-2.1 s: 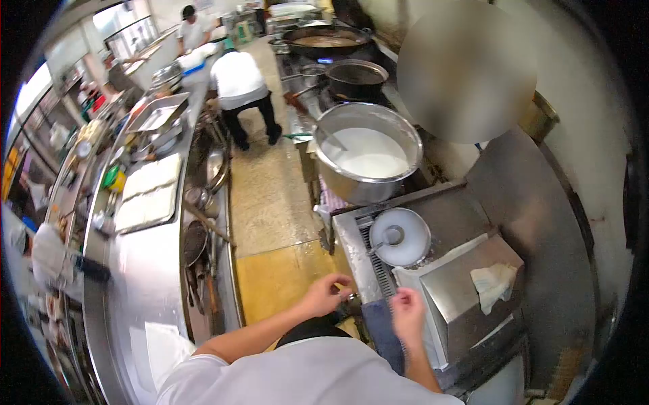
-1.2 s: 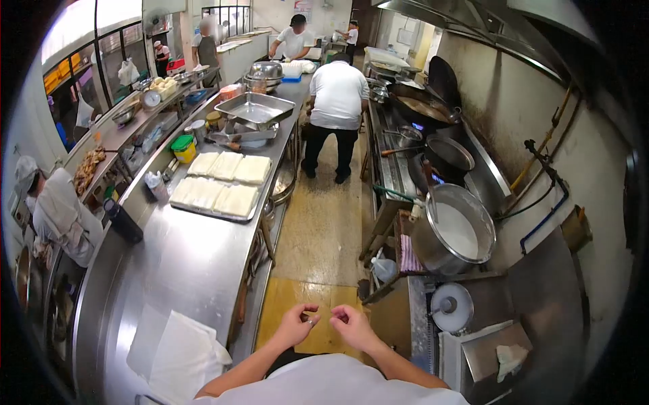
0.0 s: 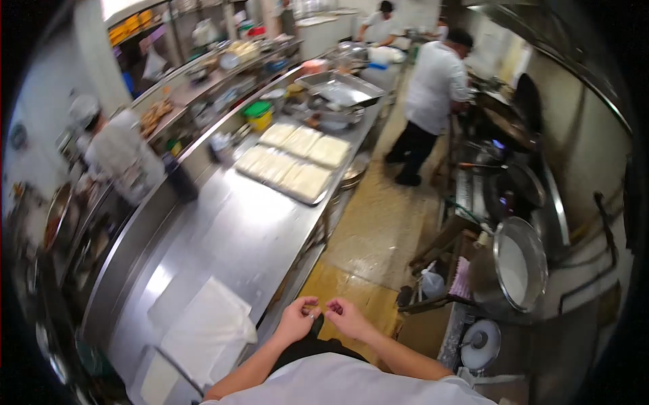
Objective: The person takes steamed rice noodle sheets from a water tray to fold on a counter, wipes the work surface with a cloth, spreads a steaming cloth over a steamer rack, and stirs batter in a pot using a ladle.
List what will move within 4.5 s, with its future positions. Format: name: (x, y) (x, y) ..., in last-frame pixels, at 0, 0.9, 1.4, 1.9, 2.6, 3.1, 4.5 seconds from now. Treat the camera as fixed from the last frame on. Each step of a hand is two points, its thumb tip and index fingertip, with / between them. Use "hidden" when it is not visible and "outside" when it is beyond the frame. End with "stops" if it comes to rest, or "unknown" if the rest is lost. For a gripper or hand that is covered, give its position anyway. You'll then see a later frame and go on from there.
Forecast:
white steaming cloth: (208, 334) (208, 334) (209, 332) (210, 333) (264, 376) outside hidden
left hand: (317, 310)/(314, 301) (220, 383)/(211, 376) (200, 378)/(198, 375) (198, 381)/(194, 375) outside outside unknown
right hand: (324, 312)/(325, 306) (223, 374)/(225, 368) (207, 379)/(201, 369) (248, 332)/(245, 331) (361, 395)/(360, 393) outside unknown

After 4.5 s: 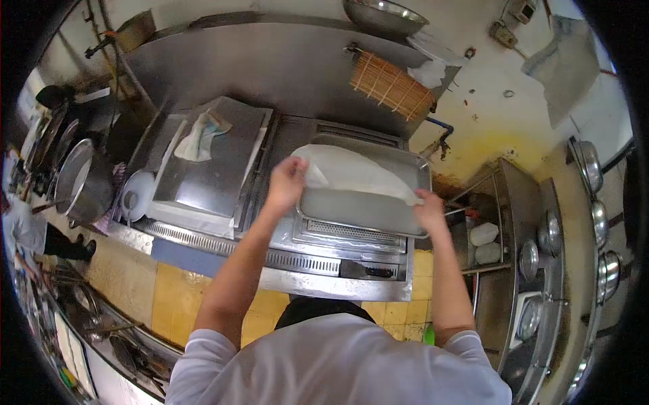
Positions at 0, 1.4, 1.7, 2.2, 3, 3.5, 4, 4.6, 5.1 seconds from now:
white steaming cloth: (355, 172) (373, 180) (375, 179) (369, 176) (375, 184) (361, 176) (382, 195) (376, 194) (418, 194)
left hand: (305, 164)/(304, 167) (345, 138)/(354, 126) (359, 136)/(374, 129) (340, 133)/(350, 126) (342, 141)/(352, 130) (336, 128)/(346, 117) (367, 175)/(373, 169) (302, 154)/(293, 155) (433, 147)/(439, 141)
right hand: (417, 206)/(415, 192) (406, 192)/(401, 186) (390, 188)/(384, 185) (398, 195)/(394, 192) (405, 196)/(401, 195) (390, 197)/(386, 197) (397, 190)/(391, 187) (437, 200)/(435, 197) (428, 153)/(421, 148)

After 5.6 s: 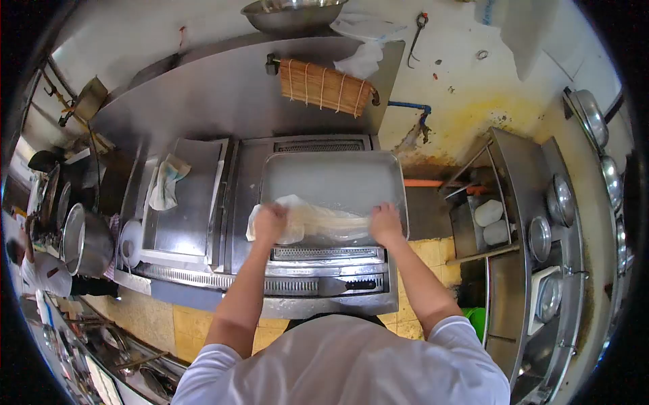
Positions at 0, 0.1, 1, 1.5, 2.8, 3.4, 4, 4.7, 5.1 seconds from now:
white steaming cloth: (319, 221) (322, 220) (313, 207) (331, 220) (332, 223) (328, 226) (314, 219) (358, 201) (340, 196)
left hand: (283, 207)/(280, 207) (297, 223)/(292, 222) (287, 181)/(298, 166) (339, 193)/(336, 178) (309, 221)/(305, 222) (296, 206)/(307, 191) (279, 208)/(288, 192) (303, 229)/(297, 227) (172, 184)/(174, 181)
right hand: (375, 217)/(375, 214) (375, 220)/(375, 219) (353, 208)/(350, 207) (344, 179)/(339, 180) (369, 217)/(368, 214) (349, 203)/(344, 198) (339, 225)/(335, 220) (415, 150)/(412, 154) (508, 165)/(502, 165)

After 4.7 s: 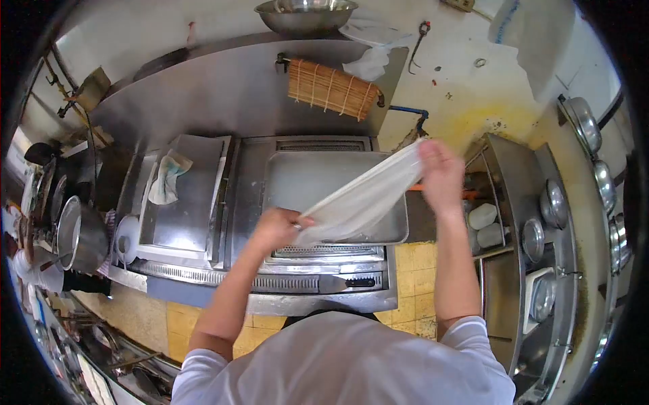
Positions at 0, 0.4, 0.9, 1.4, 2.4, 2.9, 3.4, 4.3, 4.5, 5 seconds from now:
white steaming cloth: (360, 199) (345, 191) (338, 173) (339, 191) (318, 176) (318, 176) (318, 176) hidden hidden hidden
left hand: (310, 223)/(303, 221) (190, 168)/(191, 166) (292, 152)/(285, 137) (288, 220)/(291, 217) (236, 380)/(230, 375) outside outside (137, 403)/(135, 403) outside outside
right hand: (420, 148)/(416, 151) (505, 160)/(499, 160) (391, 163)/(392, 154) (389, 229)/(390, 225) (249, 367)/(240, 354) outside/(187, 400) (165, 402)/(160, 394) (126, 394)/(126, 389) (123, 400)/(124, 396) outside

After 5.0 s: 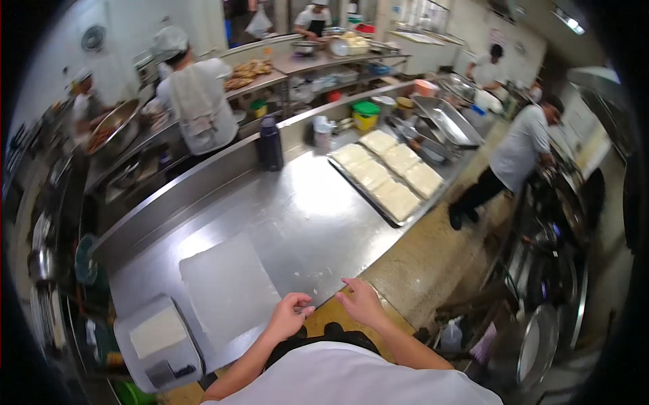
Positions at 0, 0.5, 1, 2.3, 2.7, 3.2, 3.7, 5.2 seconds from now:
rice noodle sheet: (229, 287) (229, 287) (229, 287) (230, 291) (234, 294) (237, 293) (231, 293) (239, 303)
left hand: (312, 309)/(308, 300) (251, 305)/(244, 299) (178, 260)/(175, 260) (185, 263)/(182, 263) (181, 263)/(180, 264) (188, 264)/(185, 264) (179, 271)/(178, 271) (193, 291)/(191, 289)
right hand: (339, 295)/(343, 285) (293, 284)/(294, 278) (244, 283)/(246, 276) (198, 250)/(200, 243) (208, 258)/(209, 258) (239, 236)/(238, 239) (241, 238)/(242, 239) (205, 293)/(202, 282)

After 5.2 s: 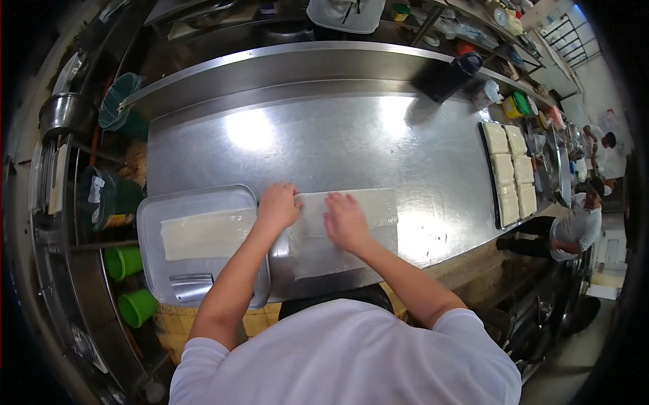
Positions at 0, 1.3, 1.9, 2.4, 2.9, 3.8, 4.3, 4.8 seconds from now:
rice noodle sheet: (343, 231) (348, 234) (356, 265) (348, 272) (346, 271) (407, 289) (456, 291) (310, 294)
left hand: (298, 202)/(293, 196) (300, 214)/(293, 208) (298, 281)/(297, 274) (288, 281)/(284, 275) (298, 271)/(292, 264) (384, 281)/(373, 279) (516, 312)/(509, 310) (245, 278)/(238, 278)
right hand: (324, 216)/(326, 199) (401, 202)/(399, 203) (413, 256)/(409, 253) (347, 261)/(345, 250) (305, 264)/(304, 256) (414, 294)/(414, 286) (443, 285)/(435, 265) (358, 290)/(350, 280)

